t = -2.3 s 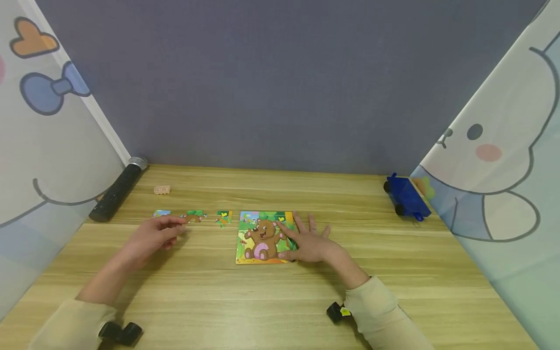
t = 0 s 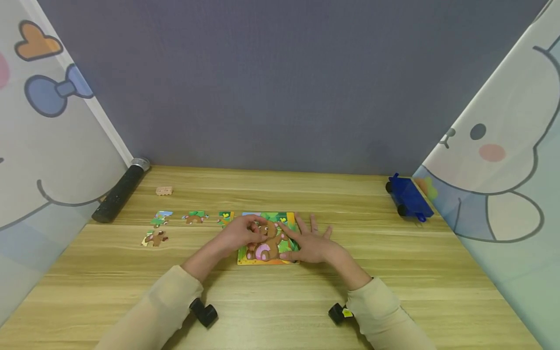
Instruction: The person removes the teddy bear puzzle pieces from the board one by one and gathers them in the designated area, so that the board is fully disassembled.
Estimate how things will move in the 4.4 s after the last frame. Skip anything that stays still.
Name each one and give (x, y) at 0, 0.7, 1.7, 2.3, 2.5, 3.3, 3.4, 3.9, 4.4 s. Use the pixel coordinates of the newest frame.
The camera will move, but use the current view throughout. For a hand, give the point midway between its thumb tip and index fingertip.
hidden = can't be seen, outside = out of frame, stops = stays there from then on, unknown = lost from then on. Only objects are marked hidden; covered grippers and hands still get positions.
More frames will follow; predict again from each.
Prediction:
brown bear chest puzzle piece: (269, 237) (268, 236) (270, 235) (269, 233) (266, 233) (244, 233) (241, 234) (223, 233) (203, 238)
left hand: (266, 234) (267, 237) (265, 231) (262, 232) (260, 231) (239, 230) (235, 230) (216, 230) (195, 233)

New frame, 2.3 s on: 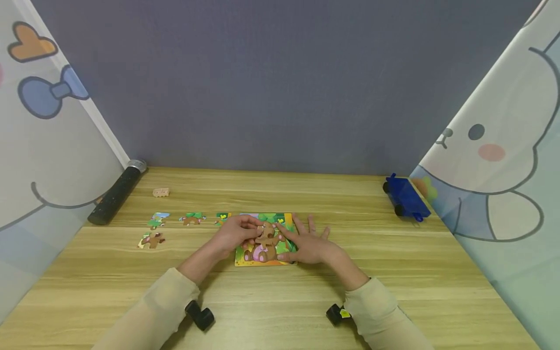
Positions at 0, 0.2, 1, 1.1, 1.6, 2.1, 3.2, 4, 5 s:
brown bear chest puzzle piece: (267, 234) (264, 234) (242, 234) (238, 235) (220, 234) (200, 239) (183, 242) stops
left hand: (260, 232) (258, 232) (236, 231) (233, 231) (213, 232) (193, 235) (175, 238) (183, 234) (230, 238)

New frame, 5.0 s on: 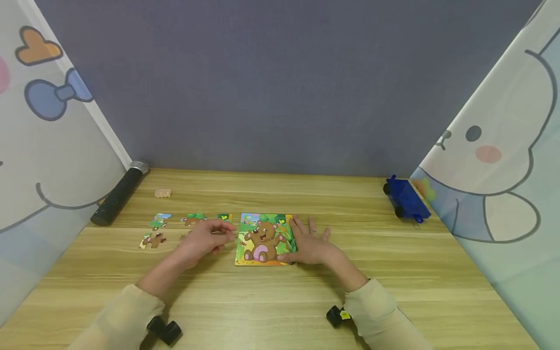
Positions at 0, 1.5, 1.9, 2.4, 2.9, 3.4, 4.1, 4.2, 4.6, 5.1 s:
puzzle piece with bear paw and green leaves: (284, 238) (284, 238) (284, 238) (284, 238) (284, 237) (283, 237) (282, 234) (282, 234) (271, 231) (252, 232)
left hand: (231, 238) (272, 239) (276, 239) (276, 238) (274, 236) (273, 235) (272, 233) (272, 233) (259, 230) (241, 232)

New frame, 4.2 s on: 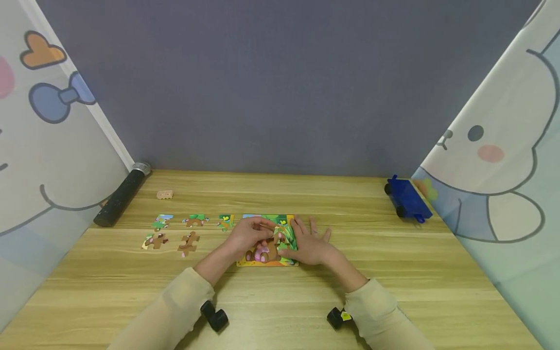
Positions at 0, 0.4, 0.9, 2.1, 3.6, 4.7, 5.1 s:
puzzle piece with bear paw and green leaves: (283, 234) (272, 231) (253, 232) (224, 242) hidden hidden hidden
left hand: (273, 233) (260, 231) (242, 232) (209, 239) (236, 247) (245, 256) (245, 255)

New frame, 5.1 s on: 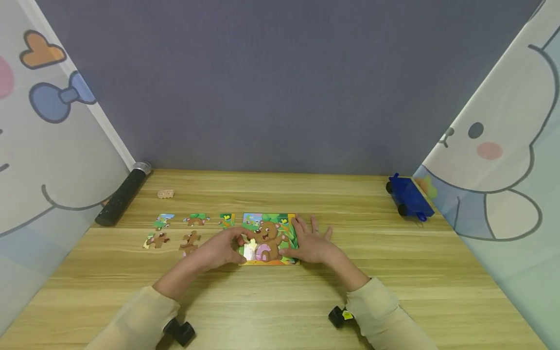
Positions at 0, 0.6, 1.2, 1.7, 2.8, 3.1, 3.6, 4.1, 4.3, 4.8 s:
yellow corner puzzle piece with bear foot: (250, 251) (251, 249) (251, 249) (250, 246) (227, 246) (218, 247) (196, 252) (172, 259) (163, 263) (146, 266)
left hand: (247, 254) (247, 254) (248, 248) (248, 246) (221, 242) (212, 244) (188, 248) (162, 255) (154, 258) (137, 263)

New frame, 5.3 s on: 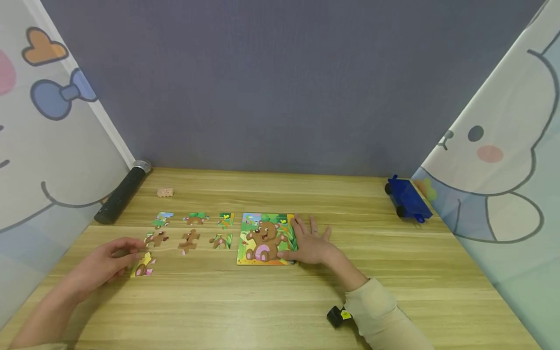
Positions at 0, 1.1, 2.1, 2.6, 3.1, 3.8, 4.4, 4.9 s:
puzzle piece with pink bear belly: (266, 254) (266, 254) (266, 254) (266, 254) (265, 253) (265, 252) (253, 249) (235, 252)
left hand: (136, 255) (209, 246) (258, 252) (262, 256) (261, 256) (260, 251) (242, 246) (225, 250)

